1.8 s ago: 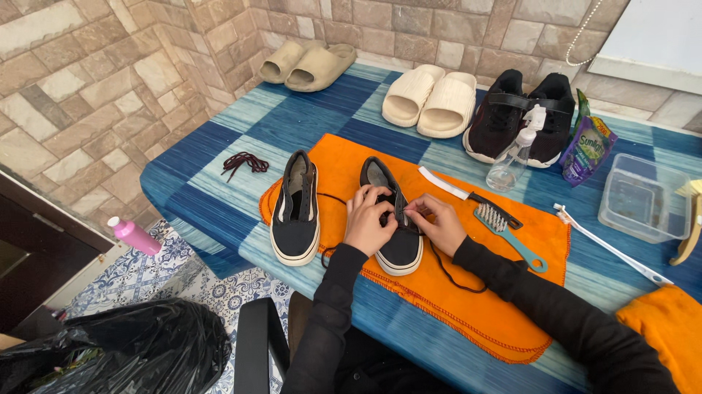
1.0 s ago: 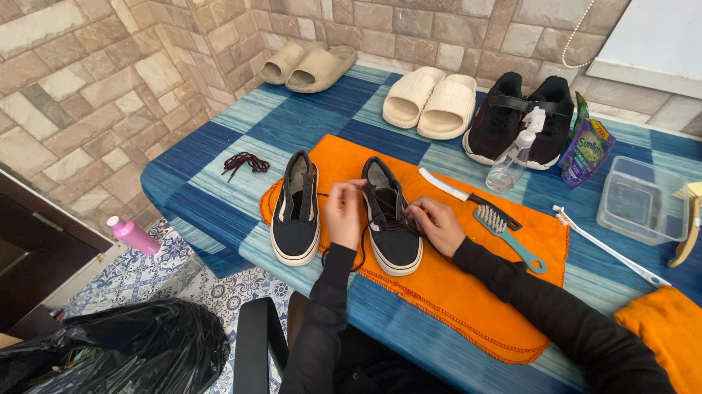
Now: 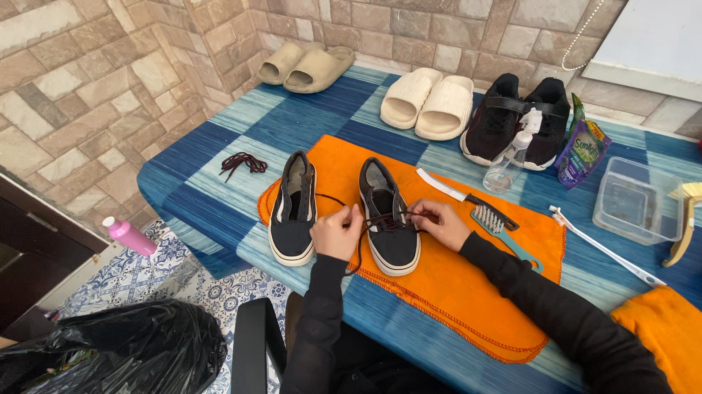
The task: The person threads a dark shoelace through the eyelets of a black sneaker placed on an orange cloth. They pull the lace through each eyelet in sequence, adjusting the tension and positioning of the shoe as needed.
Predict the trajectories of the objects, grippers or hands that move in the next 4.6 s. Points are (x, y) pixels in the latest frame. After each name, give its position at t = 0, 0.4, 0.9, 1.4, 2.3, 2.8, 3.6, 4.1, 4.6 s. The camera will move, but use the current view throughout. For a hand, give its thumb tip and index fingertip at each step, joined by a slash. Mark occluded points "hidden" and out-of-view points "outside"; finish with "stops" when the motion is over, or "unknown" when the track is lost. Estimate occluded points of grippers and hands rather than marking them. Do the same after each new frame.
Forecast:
left hand: (356, 207)/(351, 224) (361, 214)/(369, 198) (361, 212)/(355, 230) (354, 208)/(352, 209) (368, 218)/(357, 230) (365, 213)/(359, 207) (376, 222)/(365, 222) (371, 220)/(364, 218) (362, 217)/(360, 215)
right hand: (411, 219)/(414, 224) (413, 213)/(411, 217) (415, 211)/(411, 216) (411, 211)/(410, 217) (408, 217)/(408, 219) (407, 217)/(408, 219) (412, 227)/(394, 206) (405, 214)/(405, 207) (404, 212)/(405, 205)

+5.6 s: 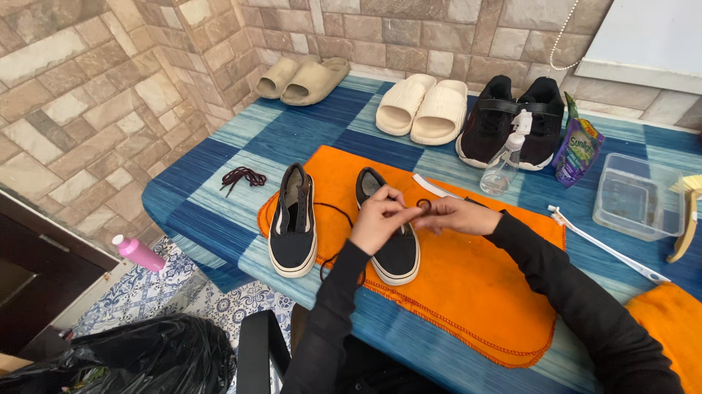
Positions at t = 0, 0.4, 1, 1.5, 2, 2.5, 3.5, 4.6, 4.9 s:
dark shoelace: (415, 212) (421, 212) (402, 221) (391, 229) (381, 229) (385, 236) (361, 220) (375, 236) (377, 235)
left hand: (416, 213)/(408, 217) (419, 217)/(419, 216) (393, 231)/(369, 233) (350, 248)/(341, 245) (351, 236)/(358, 234) (384, 270)/(375, 273) (346, 236)/(359, 232) (366, 233)/(365, 242) (371, 232)/(368, 241)
right hand: (420, 226)/(425, 230) (443, 228)/(418, 203) (463, 240)/(457, 228) (418, 212)/(418, 206) (393, 236)/(382, 218) (387, 251)/(381, 248) (390, 256)/(374, 229) (386, 258)/(383, 242) (386, 259)/(382, 241)

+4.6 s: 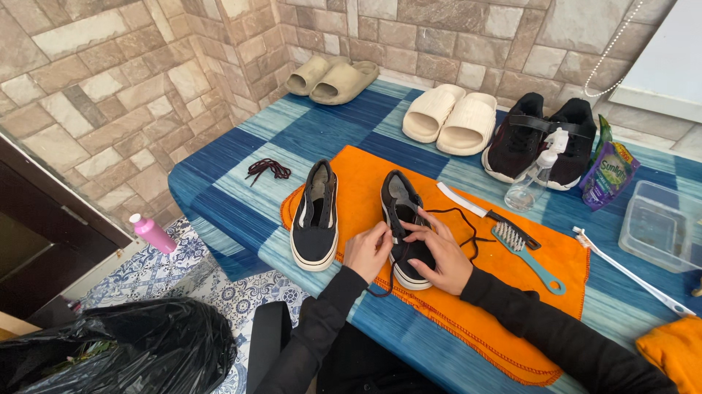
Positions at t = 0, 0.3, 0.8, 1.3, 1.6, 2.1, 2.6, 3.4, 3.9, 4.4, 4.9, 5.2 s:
left hand: (389, 233)/(387, 242) (395, 232)/(391, 241) (394, 227)/(391, 239) (390, 226)/(395, 205) (389, 231)/(405, 217) (403, 236)/(405, 218) (372, 216)/(382, 232) (358, 214)/(368, 211) (374, 221)/(367, 250) (339, 205)/(358, 201) (393, 229)/(379, 235) (391, 231)/(378, 238)
right hand: (409, 259)/(406, 243) (408, 260)/(405, 242) (415, 220)/(410, 215) (407, 224)/(409, 224) (416, 221)/(421, 219) (413, 216)/(412, 214) (405, 254)/(415, 240) (417, 247)/(425, 254) (416, 244)/(428, 252) (417, 242)/(427, 251) (417, 245)/(410, 226) (416, 244)/(408, 233)

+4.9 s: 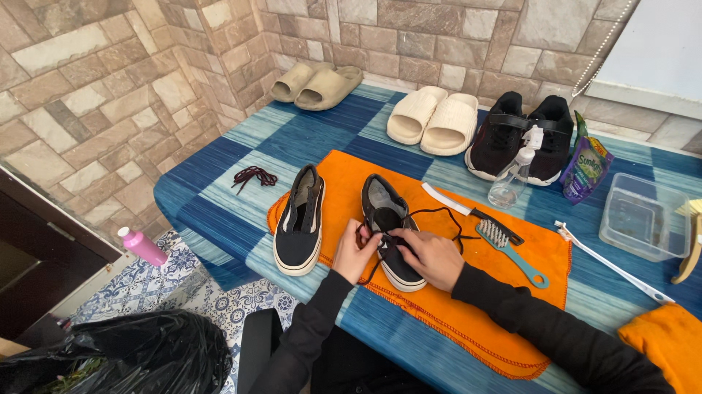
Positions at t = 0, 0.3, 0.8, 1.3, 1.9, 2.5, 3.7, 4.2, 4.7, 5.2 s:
left hand: (379, 232)/(366, 239) (377, 235)/(364, 241) (345, 219)/(335, 228) (373, 228)/(374, 244) (368, 229)/(357, 230) (338, 220)/(347, 229) (355, 239)/(345, 250) (404, 260)/(388, 249) (332, 220)/(340, 237) (378, 237)/(370, 234)
right hand: (402, 247)/(394, 229) (401, 246)/(393, 235) (402, 246)/(396, 234) (401, 243)/(396, 234) (400, 246)/(396, 235) (400, 247)/(396, 233) (398, 246)/(395, 235) (404, 247)/(402, 241) (403, 241)/(397, 234) (410, 247)/(400, 227)

